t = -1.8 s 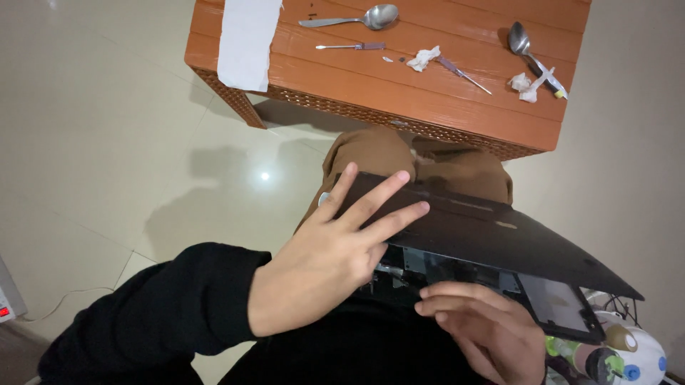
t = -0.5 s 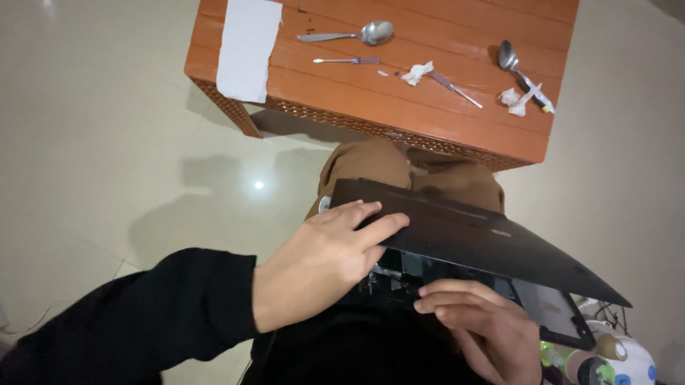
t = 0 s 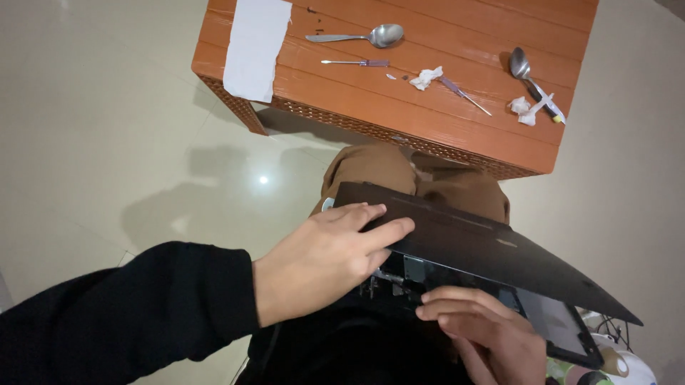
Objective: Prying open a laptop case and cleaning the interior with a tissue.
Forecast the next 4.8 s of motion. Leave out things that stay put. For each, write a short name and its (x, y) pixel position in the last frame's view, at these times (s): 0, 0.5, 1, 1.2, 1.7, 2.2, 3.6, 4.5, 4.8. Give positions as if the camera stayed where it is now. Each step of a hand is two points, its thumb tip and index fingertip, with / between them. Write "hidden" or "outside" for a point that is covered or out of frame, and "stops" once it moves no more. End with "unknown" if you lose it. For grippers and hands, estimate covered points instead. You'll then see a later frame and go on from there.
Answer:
black laptop with loose cover: (471, 267) (469, 268) (467, 264) (464, 263) (459, 260) (458, 265) (457, 267) (431, 268) (428, 268)
dark-handled prying tool: (413, 292) (409, 294) (410, 289) (407, 288) (406, 290) (407, 286) (440, 302) (473, 315) (476, 314)
left hand: (373, 259)/(375, 251) (370, 262)/(371, 253) (365, 261)/(358, 259) (367, 259)/(362, 256) (361, 267)/(362, 257) (366, 259)/(372, 237) (363, 272)/(363, 262) (366, 264)/(363, 256) (363, 270)/(356, 263)
right hand: (443, 330)/(444, 329) (435, 329)/(439, 325) (436, 324)/(437, 319) (435, 323)/(435, 317) (436, 318)/(435, 316) (437, 312)/(439, 307) (442, 313)/(432, 296) (485, 334)/(519, 318) (488, 330)/(520, 319)

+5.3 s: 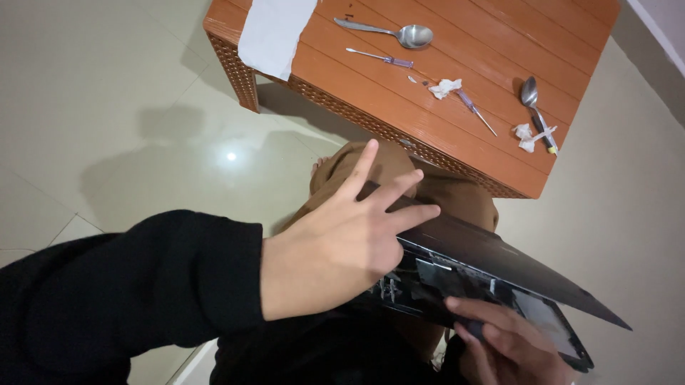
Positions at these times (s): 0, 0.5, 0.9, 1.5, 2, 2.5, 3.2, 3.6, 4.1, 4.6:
dark-handled prying tool: (460, 318) (451, 320) (442, 323) (454, 345) (443, 328) (442, 326) (445, 330) (446, 326) (442, 321) (434, 320)
left hand: (389, 260)/(375, 259) (389, 257)/(378, 256) (389, 257)/(378, 254) (393, 252)/(385, 250) (390, 254)/(385, 252) (390, 258)/(377, 258) (392, 258)/(379, 259) (390, 257)/(382, 252) stops
right hand: (479, 329)/(463, 313) (454, 334)/(474, 327) (445, 327)/(452, 327) (481, 364)/(451, 331) (449, 335)/(451, 334) (444, 334)/(457, 332) (443, 335)/(453, 334) (449, 330)/(465, 332) (446, 325)/(460, 324) (438, 322)/(450, 323)

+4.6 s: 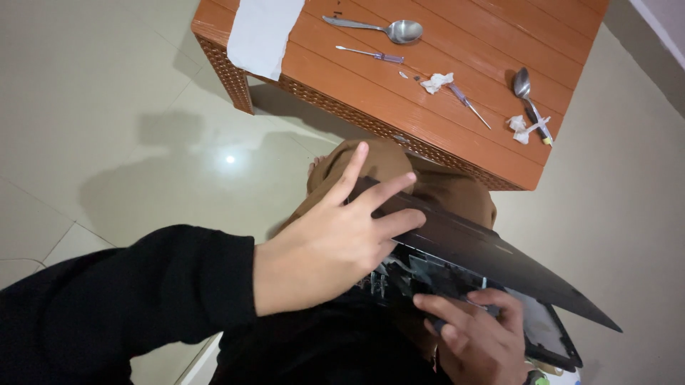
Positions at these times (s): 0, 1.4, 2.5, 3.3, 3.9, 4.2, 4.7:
black laptop with loose cover: (462, 271) (464, 271) (467, 275) (468, 276) (467, 270) (468, 265) (476, 252)
dark-handled prying tool: (427, 313) (432, 303) (432, 313) (451, 323) (437, 300) (461, 304) (458, 261)
clear tape scrap with white label: hidden hidden hidden hidden hidden (405, 243) (408, 62)
left hand: (379, 250)/(370, 249) (380, 246)/(376, 243) (381, 255)/(380, 251) (394, 249)/(390, 247) (380, 263)/(379, 268) (382, 232)/(375, 236) (393, 76)/(409, 64)
right hand: (432, 315)/(442, 316) (443, 306)/(448, 307) (441, 314)/(447, 321) (457, 323)/(472, 334) (450, 306)/(446, 304) (463, 307)/(488, 312) (460, 266)/(484, 264)

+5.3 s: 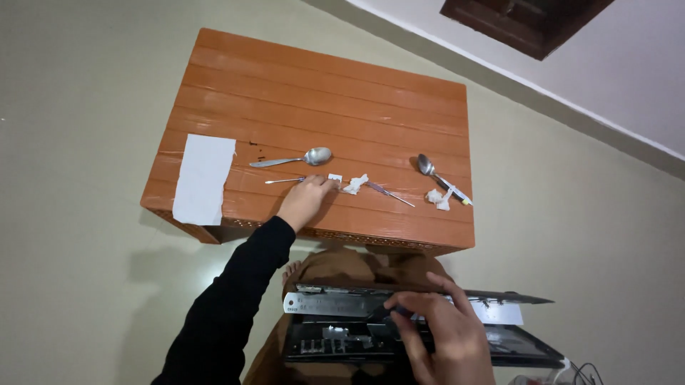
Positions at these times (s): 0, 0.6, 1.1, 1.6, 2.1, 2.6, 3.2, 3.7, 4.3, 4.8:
black laptop with loose cover: (412, 321) (410, 338) (389, 355) (397, 352) (390, 352) (390, 352) (391, 352) (393, 352) (399, 353) (400, 356)
dark-handled prying tool: (396, 309) (403, 337) (390, 378) (392, 381) (390, 377) (388, 376) (385, 375) (390, 375) (391, 382) outside
clear tape scrap with white label: (335, 180) (320, 188) stops
left hand: (326, 194)/(334, 187) (277, 226)/(277, 221) outside outside (304, 372)/(307, 365) (309, 380)/(311, 380) (312, 381)/(316, 381) (310, 377)/(314, 376) outside/(254, 364) outside/(258, 371)
right hand: (401, 321)/(401, 308) (404, 343)/(412, 330) outside/(401, 384) outside outside (395, 381)/outside (392, 378)/outside (396, 383)/outside outside/(403, 379) outside

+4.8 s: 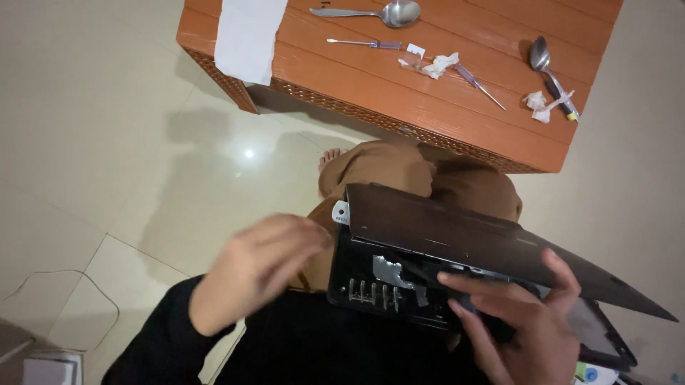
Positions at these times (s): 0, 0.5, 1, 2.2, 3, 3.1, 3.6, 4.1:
dark-handled prying tool: (452, 293) (450, 297) (448, 299) (463, 304) (479, 304) (477, 306) stops
left hand: (314, 258)/(326, 245) (367, 256)/(376, 247) (370, 259)/(368, 266) (307, 228)/(307, 222) (390, 344)/(384, 275) (393, 347)/(382, 284) (397, 333)/(382, 277) (404, 312)/(393, 265)
right hand: (459, 313)/(453, 316) (460, 315)/(465, 319) (457, 316)/(457, 330) (478, 317)/(478, 334) (494, 314)/(509, 311) (490, 317)/(515, 307) (490, 320)/(507, 309) (489, 323)/(501, 308)

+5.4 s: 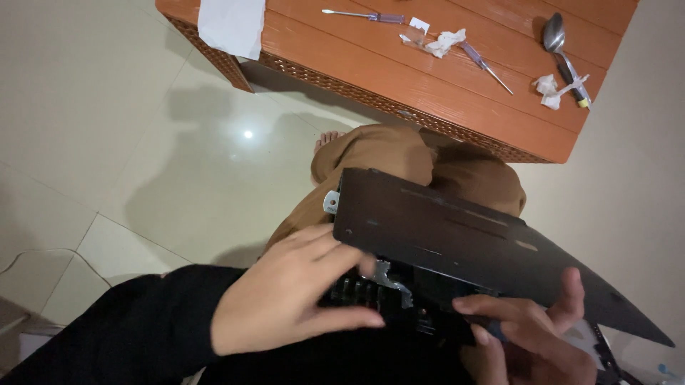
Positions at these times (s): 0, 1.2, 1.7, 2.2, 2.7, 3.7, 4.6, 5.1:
black laptop with loose cover: (466, 265) (477, 265) (455, 257) (457, 257) (453, 256) (452, 257) (457, 259) (457, 260)
dark-handled prying tool: (473, 320) (473, 336) (461, 327) (463, 324) (478, 331) (473, 303) (461, 311) (443, 299)
left hand: (376, 323)/(364, 278) (362, 314)/(362, 197) (340, 314)/(357, 198) (338, 317)/(359, 198) (334, 311)/(357, 196) (323, 310)/(358, 195) (325, 306)/(361, 197) (321, 302)/(359, 199)
right hand: (480, 330)/(517, 314) (481, 330)/(499, 351) (479, 340)/(491, 335) (494, 328)/(480, 322) (486, 330)/(487, 332) (485, 313)/(514, 291) (477, 317)/(479, 347) (462, 312)/(448, 319)

